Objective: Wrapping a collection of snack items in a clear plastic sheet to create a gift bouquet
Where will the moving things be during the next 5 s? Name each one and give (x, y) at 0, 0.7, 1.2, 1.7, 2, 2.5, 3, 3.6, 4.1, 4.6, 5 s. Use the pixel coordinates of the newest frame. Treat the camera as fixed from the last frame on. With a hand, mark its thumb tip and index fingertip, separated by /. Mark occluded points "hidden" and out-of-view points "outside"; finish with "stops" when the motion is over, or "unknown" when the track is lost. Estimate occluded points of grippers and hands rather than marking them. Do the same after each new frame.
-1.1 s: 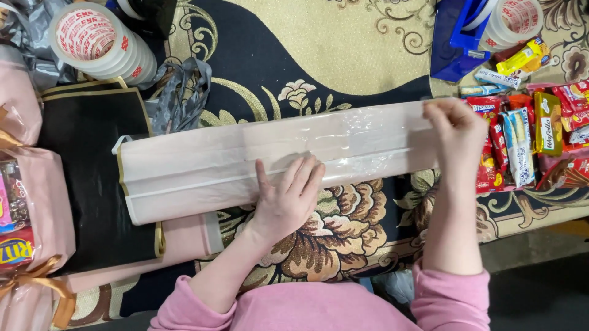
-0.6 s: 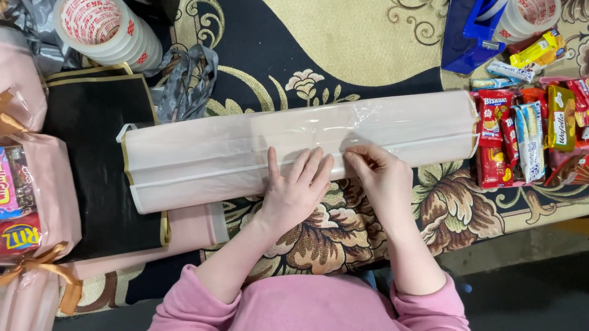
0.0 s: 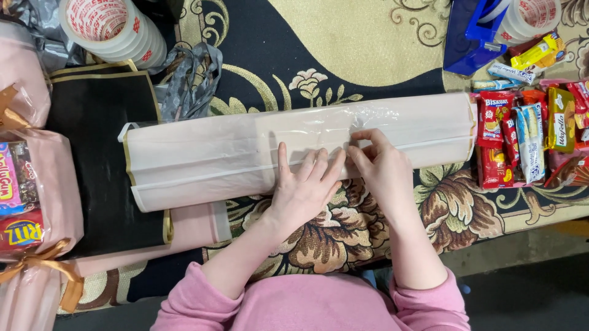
snack bundle in pink and clear wrap: (304, 150) (306, 150) (301, 152) (299, 115) (354, 107) (365, 135) (365, 129) (362, 128) (366, 122) (362, 127) (363, 132)
left hand: (341, 181)/(346, 153) (338, 174)/(340, 145) (314, 198)/(326, 203) (268, 145)/(282, 124) (282, 89)/(291, 67) (331, 93)/(346, 92) (323, 88)/(330, 77) (326, 88)/(335, 72) (331, 86)/(330, 67) (339, 98)/(338, 79) (345, 99)/(339, 67)
right hand: (351, 149)/(352, 139) (348, 172)/(348, 148) (323, 181)/(316, 158) (338, 129)/(337, 96) (405, 94)/(400, 64) (415, 94)/(383, 92) (416, 93)/(381, 97) (410, 91)/(381, 90) (413, 90)/(405, 84) (408, 93)/(399, 91) (417, 90)/(413, 75)

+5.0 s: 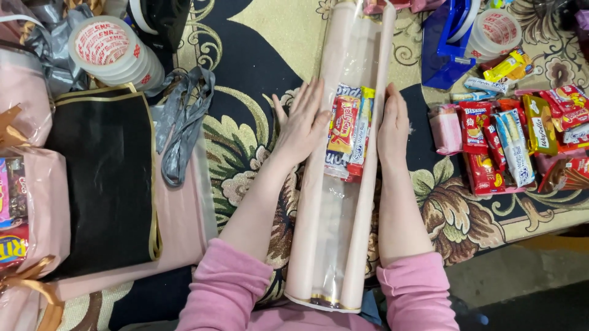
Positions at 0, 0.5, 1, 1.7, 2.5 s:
bunch of gray ribbon: (185, 121) (185, 121) (185, 121) (236, 103) (273, 93)
left hand: (329, 108)/(323, 82) (331, 113)/(327, 85) (332, 113)/(326, 83) (294, 93)/(295, 90) (330, 113)/(332, 110)
right hand: (396, 98)/(393, 87) (409, 126)/(411, 119) (402, 96)/(400, 99) (366, 94)/(362, 88) (339, 122)/(339, 115)

